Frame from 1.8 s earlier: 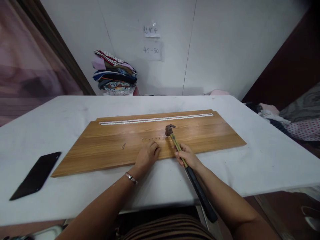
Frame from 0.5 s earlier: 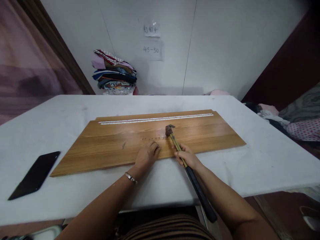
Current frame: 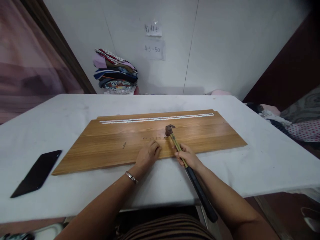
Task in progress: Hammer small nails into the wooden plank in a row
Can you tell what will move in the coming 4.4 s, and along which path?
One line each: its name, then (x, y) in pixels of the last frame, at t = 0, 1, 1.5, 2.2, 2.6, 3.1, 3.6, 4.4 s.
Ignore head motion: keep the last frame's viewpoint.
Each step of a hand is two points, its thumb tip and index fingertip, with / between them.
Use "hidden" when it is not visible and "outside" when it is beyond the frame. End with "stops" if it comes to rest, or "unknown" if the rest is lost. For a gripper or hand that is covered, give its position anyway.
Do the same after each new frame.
claw hammer with yellow and black handle: (186, 165) (186, 165) (186, 166) (188, 162) (188, 160) stops
small metal nail: (125, 145) (125, 145) (125, 145) hidden hidden (127, 138) (165, 133) (170, 135)
left hand: (160, 148)/(159, 151) (160, 148)/(159, 152) (160, 149)/(159, 152) (124, 143)/(123, 144) (121, 143)/(123, 144) (122, 141)/(125, 141) (163, 133)/(163, 134) (167, 135)/(170, 136)
right hand: (176, 154)/(173, 149) (176, 154)/(174, 150) (175, 155)/(174, 151) (179, 150)/(178, 145) (179, 148)/(178, 144) stops

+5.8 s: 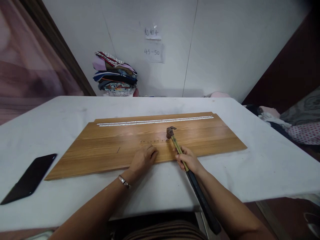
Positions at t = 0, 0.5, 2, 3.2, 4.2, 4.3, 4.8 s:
left hand: (156, 152)/(155, 155) (156, 152)/(156, 155) (157, 152)/(156, 155) (156, 152)/(156, 154) (118, 150)/(117, 151) (117, 150)/(118, 151) (116, 148)/(117, 151)

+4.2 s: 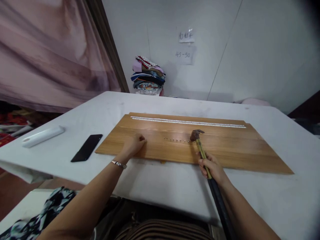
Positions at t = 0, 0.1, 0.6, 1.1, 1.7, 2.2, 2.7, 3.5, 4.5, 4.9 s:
claw hammer with yellow and black handle: (209, 175) (208, 175) (208, 174) (208, 174) (207, 173) (209, 174) (207, 174) (206, 174) (209, 170) (211, 168)
small metal nail: hidden hidden hidden hidden (150, 135) (150, 135) (150, 137) hidden (163, 136) (191, 137)
left hand: (144, 140)/(143, 141) (144, 140)/(144, 141) (143, 138)/(143, 141) (147, 134)/(147, 135) (150, 135)/(147, 137) (148, 135)/(147, 136) (147, 137)/(148, 138) (145, 138)/(147, 139) (161, 136)/(162, 137) (187, 136)/(191, 135)
right hand: (199, 160)/(197, 155) (199, 160)/(197, 155) (199, 159)/(197, 154) (199, 159)/(196, 154) (199, 159)/(196, 154) (199, 159)/(196, 154) (198, 159)/(196, 155) (197, 159)/(194, 155) (201, 155)/(199, 150) (204, 153)/(202, 149)

